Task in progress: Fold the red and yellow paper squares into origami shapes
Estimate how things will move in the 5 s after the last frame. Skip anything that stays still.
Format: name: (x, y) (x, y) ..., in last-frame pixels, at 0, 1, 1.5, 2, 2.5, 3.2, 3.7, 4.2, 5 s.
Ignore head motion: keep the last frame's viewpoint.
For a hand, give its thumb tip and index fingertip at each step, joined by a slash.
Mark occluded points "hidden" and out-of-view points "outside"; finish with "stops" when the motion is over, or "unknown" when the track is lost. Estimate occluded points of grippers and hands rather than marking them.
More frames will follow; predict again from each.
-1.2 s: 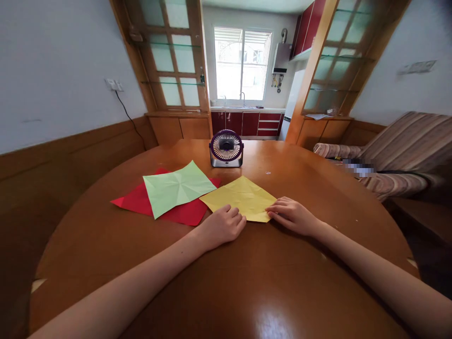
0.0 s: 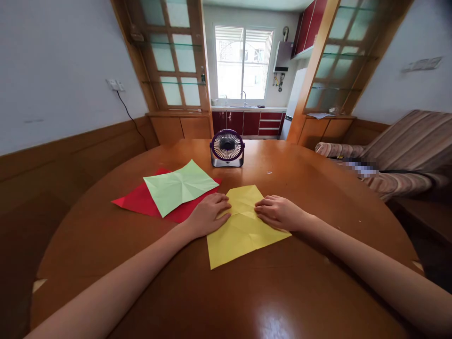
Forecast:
yellow paper square: (244, 224) (242, 226) (243, 226) (242, 224) (244, 224) (242, 237) stops
left hand: (229, 213)/(231, 209) (217, 199)/(223, 183) (226, 208)/(232, 203) (230, 213)/(231, 204) (242, 227)/(245, 222) (234, 214)/(238, 207) (234, 214)/(234, 205) (234, 215)/(241, 210) (233, 216)/(241, 209)
right hand: (259, 216)/(254, 215) (253, 210)/(245, 191) (254, 211)/(253, 194) (258, 199)/(259, 191) (256, 196)/(257, 199) (255, 199)/(256, 202) (257, 221)/(244, 210) (255, 226)/(243, 220) (257, 228)/(243, 224)

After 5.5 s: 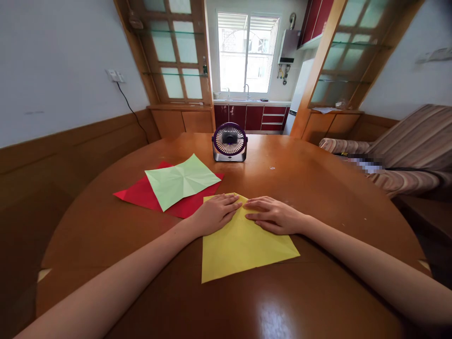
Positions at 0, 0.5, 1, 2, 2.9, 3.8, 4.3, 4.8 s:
right hand: (259, 224)/(245, 220) (259, 224)/(245, 220) (259, 223)/(245, 220) (259, 223)/(245, 219) (260, 224)/(245, 220) (263, 225)/(251, 220) (272, 226)/(259, 220) (272, 227)/(259, 221)

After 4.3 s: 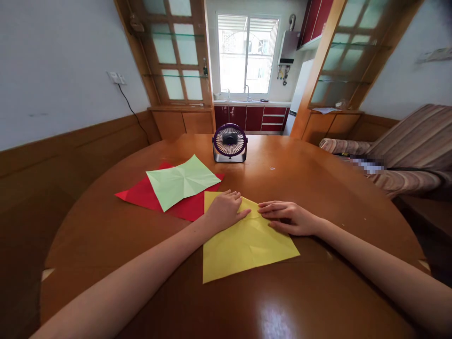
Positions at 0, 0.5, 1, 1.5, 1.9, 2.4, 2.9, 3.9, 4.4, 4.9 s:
left hand: (249, 211)/(242, 202) (246, 209)/(242, 201) (247, 213)/(243, 201) (247, 214)/(243, 201) (247, 214)/(243, 201) (247, 215)/(243, 202) (248, 215)/(243, 201) (247, 215)/(242, 201) (247, 214)/(245, 199) (248, 214)/(252, 201)
right hand: (272, 226)/(259, 220) (272, 227)/(259, 221) (273, 228)/(260, 222) (272, 226)/(260, 221) (273, 224)/(264, 221) (270, 223)/(261, 221) (262, 222)/(251, 212) (280, 225)/(271, 223) (284, 222)/(279, 223) (278, 220)/(268, 216)

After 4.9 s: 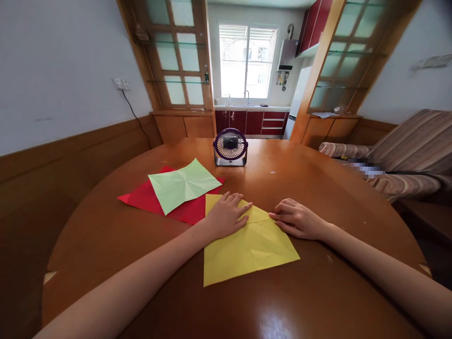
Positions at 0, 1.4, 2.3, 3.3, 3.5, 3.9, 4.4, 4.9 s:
yellow paper square: (244, 237) (245, 238) (244, 237) (246, 236) (250, 241) (263, 232) (244, 209) (248, 212)
left hand: (249, 217)/(253, 205) (258, 221)/(261, 208) (240, 208)/(236, 195) (244, 205)/(244, 201) (244, 206)/(244, 202) (243, 208)/(238, 206) (222, 196)/(226, 192) (237, 214)/(243, 210)
right hand: (279, 224)/(269, 219) (278, 224)/(269, 220) (275, 221)/(269, 220) (280, 225)/(277, 228) (280, 220)/(279, 225) (277, 212)/(273, 215) (258, 214)/(253, 211) (260, 215)/(250, 211)

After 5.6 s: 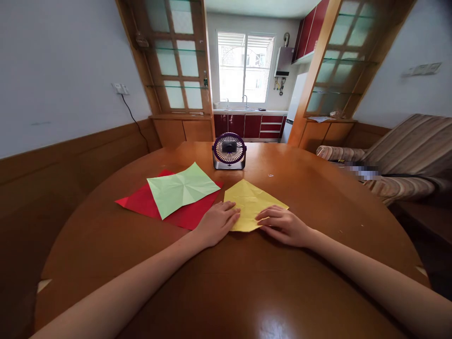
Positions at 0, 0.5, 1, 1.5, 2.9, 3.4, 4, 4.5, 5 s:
left hand: (238, 215)/(241, 211) (241, 218)/(242, 219) (239, 221)/(235, 221) (240, 222)/(251, 216) (240, 228)/(251, 219) (251, 224)/(252, 218) (258, 224)/(252, 215) (256, 221)/(252, 214) (253, 225)/(253, 214)
right hand: (264, 228)/(257, 229) (264, 215)/(268, 224) (263, 218)/(265, 216) (263, 219)/(259, 218) (272, 231)/(261, 226) (272, 221)/(276, 222) (273, 219)/(275, 221) (274, 235)/(258, 229) (276, 234)/(266, 228)

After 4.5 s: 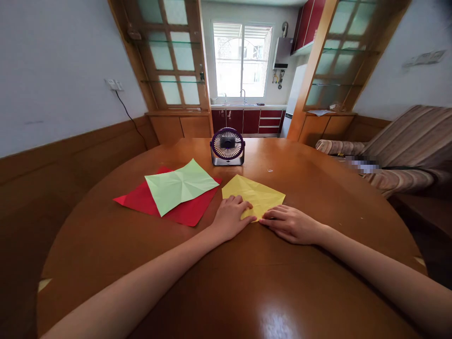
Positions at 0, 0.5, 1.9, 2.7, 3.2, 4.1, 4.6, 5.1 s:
left hand: (255, 216)/(251, 209) (252, 220)/(252, 209) (241, 237)/(244, 213) (228, 206)/(227, 206) (224, 207)/(224, 201) (254, 205)/(253, 193) (259, 205)/(251, 190) (247, 206)/(243, 193)
right hand: (274, 229)/(257, 224) (276, 228)/(265, 222) (278, 216)/(270, 216) (275, 206)/(277, 211) (275, 205)/(271, 201) (274, 206)/(268, 207) (276, 209)/(266, 207) (277, 217)/(264, 214)

